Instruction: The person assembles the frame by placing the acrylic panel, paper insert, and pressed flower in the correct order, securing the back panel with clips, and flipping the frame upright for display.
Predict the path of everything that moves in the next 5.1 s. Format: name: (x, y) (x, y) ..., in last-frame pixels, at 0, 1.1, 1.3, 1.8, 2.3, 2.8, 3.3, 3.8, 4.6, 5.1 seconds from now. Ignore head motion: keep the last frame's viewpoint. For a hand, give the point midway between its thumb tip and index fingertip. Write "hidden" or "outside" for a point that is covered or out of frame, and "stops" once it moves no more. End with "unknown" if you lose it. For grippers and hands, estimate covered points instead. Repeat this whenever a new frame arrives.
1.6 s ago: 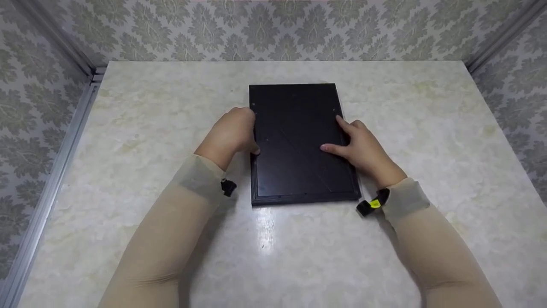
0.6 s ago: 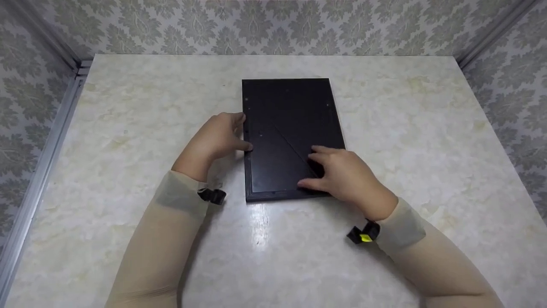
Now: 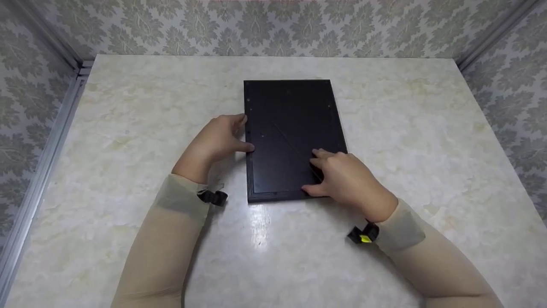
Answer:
right hand: (303, 174) (300, 177) (301, 177) (301, 175) (305, 173) (306, 134) (274, 92) (272, 83) stops

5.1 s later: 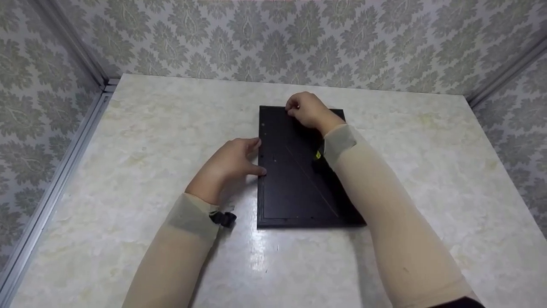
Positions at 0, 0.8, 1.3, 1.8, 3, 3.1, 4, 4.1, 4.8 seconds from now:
black picture frame with pressed flowers: (307, 164) (307, 164) (307, 164) (307, 164) (307, 165) (307, 165) (311, 165) (312, 164) (318, 123)
left hand: (259, 152) (259, 152) (259, 152) (259, 152) (264, 165) (264, 165) (262, 155) (262, 155) (262, 120)
right hand: (284, 110) (283, 111) (284, 112) (293, 110) (315, 175) (314, 173) (312, 165) (313, 165) (319, 138)

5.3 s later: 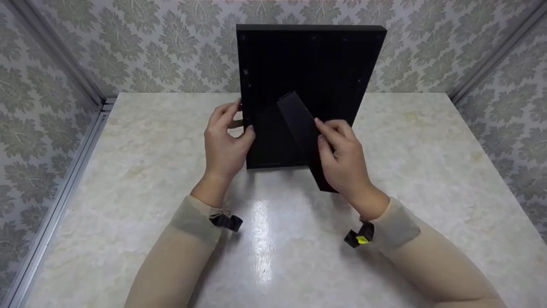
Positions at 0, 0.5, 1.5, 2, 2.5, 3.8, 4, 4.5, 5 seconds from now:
black picture frame with pressed flowers: (306, 103) (306, 104) (306, 111) (307, 111) (305, 113) (310, 133) (313, 137) (308, 148) (308, 148)
left hand: (243, 111) (242, 112) (242, 120) (243, 120) (243, 125) (281, 190) (291, 197) (269, 159) (257, 122)
right hand: (312, 126) (308, 134) (304, 151) (385, 104) (384, 85) (353, 54) (349, 55) (388, 85) (372, 155)

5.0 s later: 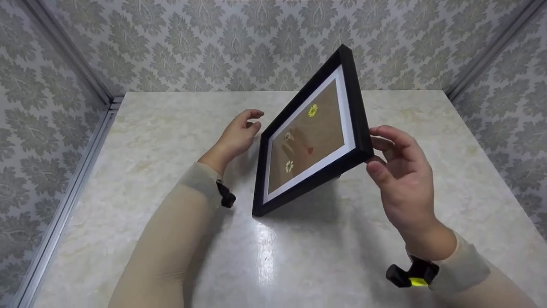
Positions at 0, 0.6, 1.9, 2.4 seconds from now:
black picture frame with pressed flowers: (305, 139) (308, 139) (309, 120) (307, 117)
left hand: (259, 118) (270, 121) (246, 141) (248, 155)
right hand: (365, 143) (363, 149) (376, 67) (362, 48)

